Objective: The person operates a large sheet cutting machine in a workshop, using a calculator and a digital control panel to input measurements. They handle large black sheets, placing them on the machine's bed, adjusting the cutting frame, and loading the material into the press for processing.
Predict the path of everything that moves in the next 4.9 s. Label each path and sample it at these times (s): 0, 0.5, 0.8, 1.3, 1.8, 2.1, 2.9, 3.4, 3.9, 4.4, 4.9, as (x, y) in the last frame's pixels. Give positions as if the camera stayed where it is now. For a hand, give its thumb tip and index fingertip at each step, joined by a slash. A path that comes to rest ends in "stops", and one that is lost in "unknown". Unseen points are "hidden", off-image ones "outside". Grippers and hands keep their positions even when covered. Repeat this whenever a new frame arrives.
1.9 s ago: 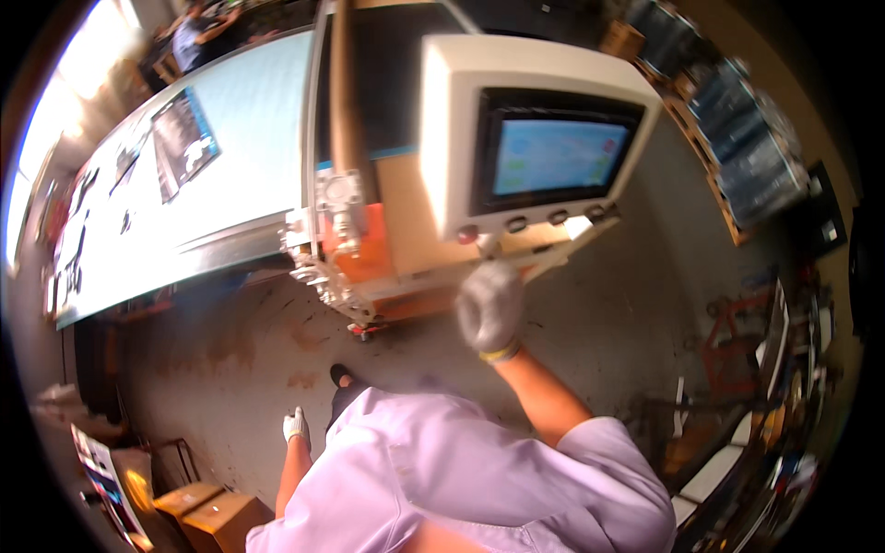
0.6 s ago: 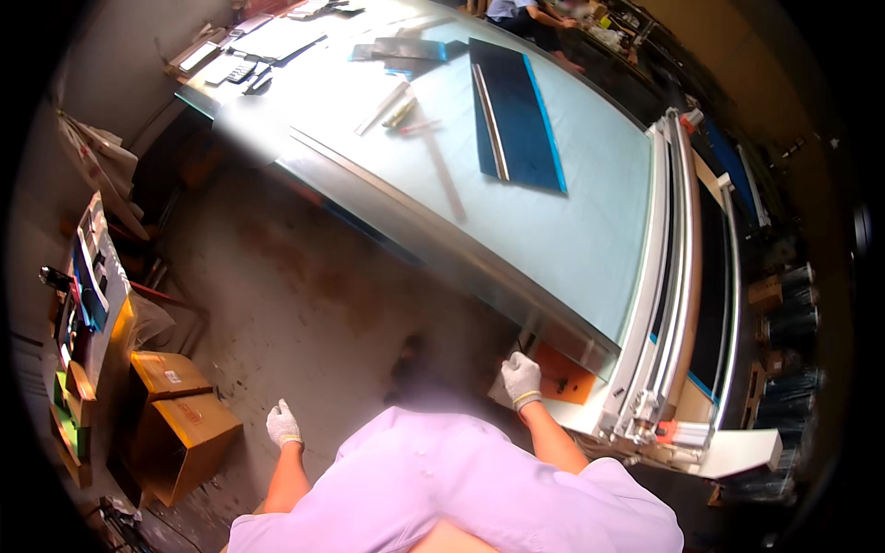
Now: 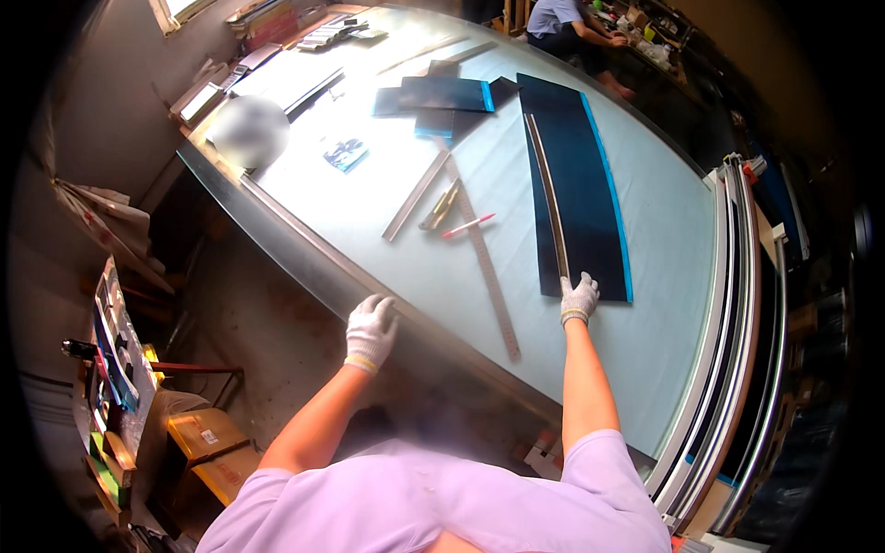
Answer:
long black sheet strip with blue edge: (575, 180) (550, 179) (523, 160) (536, 152) (536, 139) (536, 139) (536, 139) (540, 152) (550, 162) stops
narrow shiny metal straightedge: (548, 194) (517, 174) (489, 144) (507, 141) (507, 144) (507, 144) (507, 144) (503, 142) (505, 149) stops
yellow utility knives: (441, 206) (441, 206) (441, 206) (433, 181) (373, 149) (301, 139) (287, 139) stops
red and white pen: (469, 225) (469, 225) (469, 225) (469, 225) (469, 225) (426, 186) (362, 133) (364, 132) (361, 134) (361, 134) hidden
long steel ruler: (483, 256) (483, 256) (483, 256) (483, 256) (477, 238) (449, 214) (371, 170) (366, 161) (366, 161) (366, 161) hidden
short steel ruler: (416, 194) (416, 194) (416, 194) (416, 194) (416, 194) (416, 194) (361, 128) (360, 123) (362, 124) hidden hidden
small black square offcut with blue edge: (346, 153) (346, 153) (346, 153) (346, 153) (346, 153) (346, 153) (328, 148) (330, 148) (329, 151) (329, 151) hidden
left hand: (393, 319)/(388, 300) (437, 231)/(449, 205) (420, 213)/(435, 190) (415, 203)/(420, 172) (365, 173)/(360, 150) (301, 160)/(288, 145) (367, 188)/(371, 162) (366, 188)/(371, 165) (365, 187)/(368, 160) (442, 378)/(432, 362) (517, 456)/(515, 437)
right hand: (565, 280)/(582, 274) (491, 262)/(513, 251) (457, 216)/(480, 211) (501, 222)/(520, 221) (460, 259)/(471, 247) (437, 214)/(444, 202) (428, 171)/(440, 157) (478, 217)/(499, 208) (464, 280)/(479, 272) (432, 551)/(432, 551) (421, 545)/(422, 548)

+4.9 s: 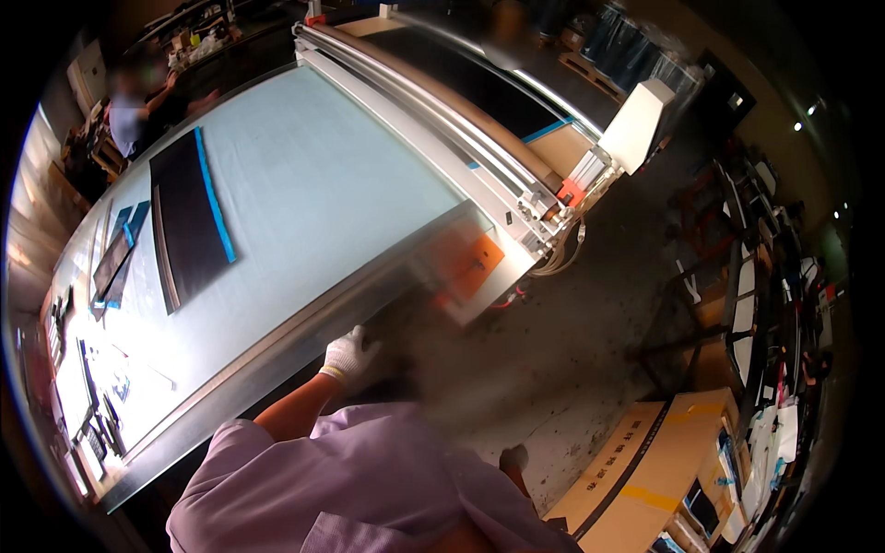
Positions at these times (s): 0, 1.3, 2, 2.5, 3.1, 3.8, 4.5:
left hand: (385, 343)/(369, 338) (411, 293)/(381, 274) (418, 291)/(406, 290) (421, 288)/(408, 285) (420, 287)/(408, 283) stops
right hand: (514, 453)/(521, 452) (599, 345)/(598, 338) (588, 346)/(587, 344) (593, 343)/(591, 342) (588, 342)/(588, 342) (592, 335)/(591, 333) (624, 262)/(626, 267)

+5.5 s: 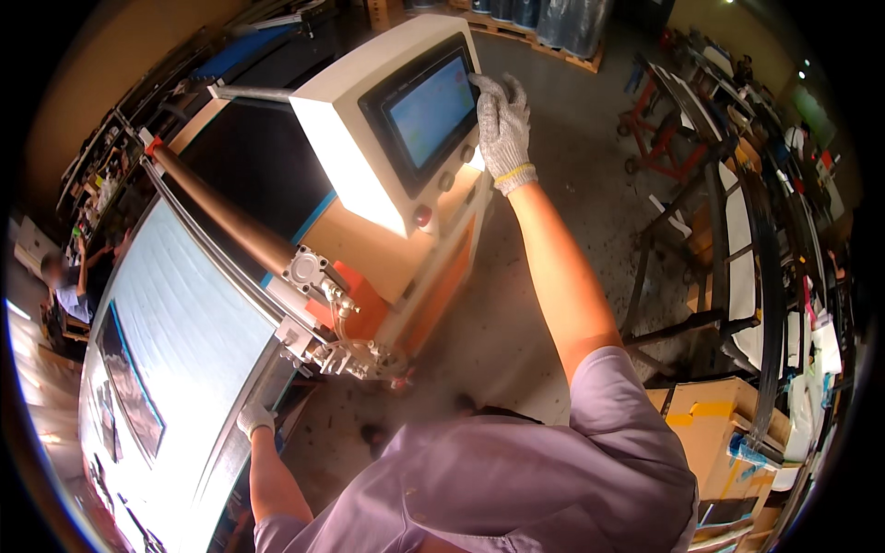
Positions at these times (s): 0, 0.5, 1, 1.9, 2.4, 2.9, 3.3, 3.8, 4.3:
large black sheet with blue edges: (252, 173) (252, 173) (252, 173) (202, 249) (185, 267) (175, 290) (170, 295) (164, 309) (157, 323)
left hand: (276, 416)/(261, 412) (277, 414)/(265, 413) (272, 397)/(267, 404) (241, 321)/(258, 330) (226, 352)/(236, 358) (215, 380)/(224, 386) (206, 394)/(217, 402) (188, 416)/(196, 421) (158, 431)/(167, 438)
right hand: (480, 98)/(473, 81) (496, 111)/(485, 101) (522, 268)/(524, 272) (447, 413)/(460, 419) (429, 406)/(440, 414) (365, 394)/(376, 391) (264, 395)/(268, 390) (233, 389)/(218, 358) (221, 388)/(204, 364)

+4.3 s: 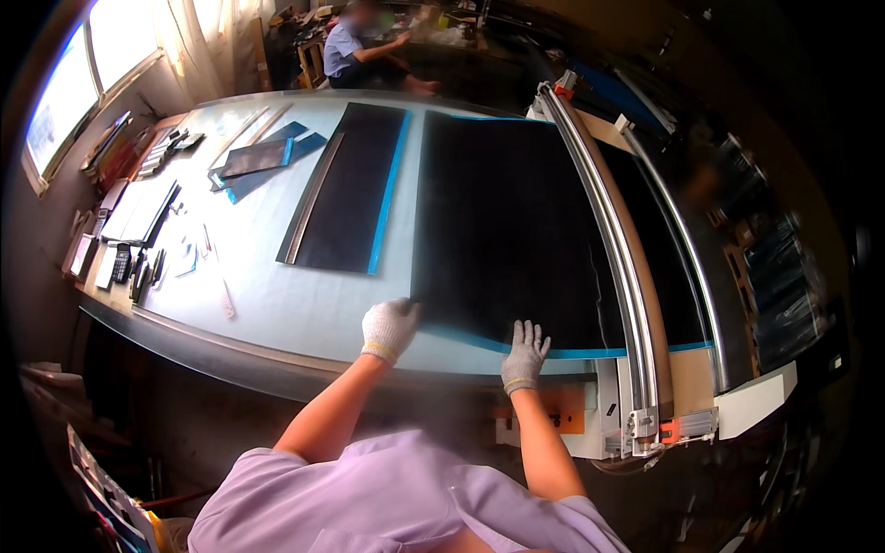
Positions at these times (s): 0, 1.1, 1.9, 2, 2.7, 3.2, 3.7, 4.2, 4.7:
large black sheet with blue edges: (512, 232) (488, 233) (472, 249) (472, 250) (477, 252) (478, 232) stops
left hand: (420, 303)/(408, 313) (369, 307)/(360, 319) (356, 331)/(346, 338) (355, 332)/(344, 336) (353, 330)/(344, 335) (385, 412)/(361, 404) (439, 450)/(418, 444) (398, 485)/(381, 484) (318, 520)/(310, 526)
right hand: (510, 351)/(522, 321) (463, 354)/(469, 324) (525, 472)/(526, 477) (525, 483)/(526, 489) (537, 498)/(532, 500) (695, 463)/(693, 460) (765, 415)/(770, 408) (765, 412)/(765, 404) (558, 476)/(556, 479)

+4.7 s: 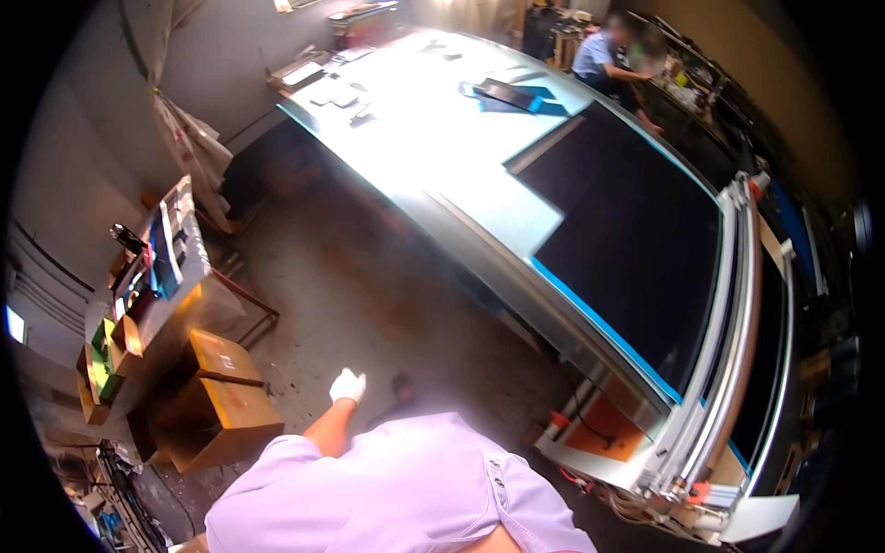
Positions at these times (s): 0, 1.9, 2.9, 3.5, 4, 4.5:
left hand: (366, 372)/(351, 373) (289, 119)/(285, 117) (282, 100)/(286, 113) (283, 103)/(286, 115) (283, 111)/(287, 121) (282, 103)/(285, 114)
right hand: (569, 495)/(563, 498) (366, 161)/(371, 167) stops

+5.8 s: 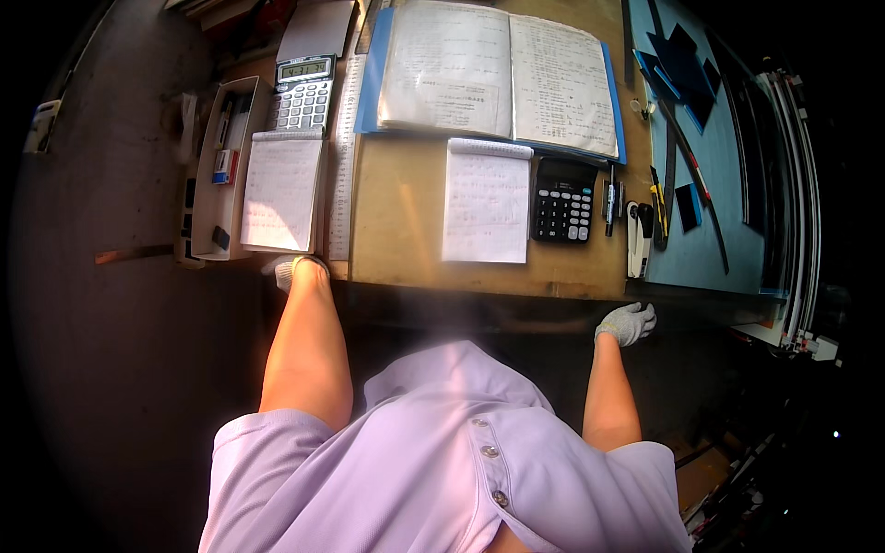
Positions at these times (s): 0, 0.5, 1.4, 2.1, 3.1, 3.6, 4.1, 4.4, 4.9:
open blue document binder: (509, 79) (509, 79) (509, 79) (513, 77) (513, 8) (492, 6) (494, 7) stops

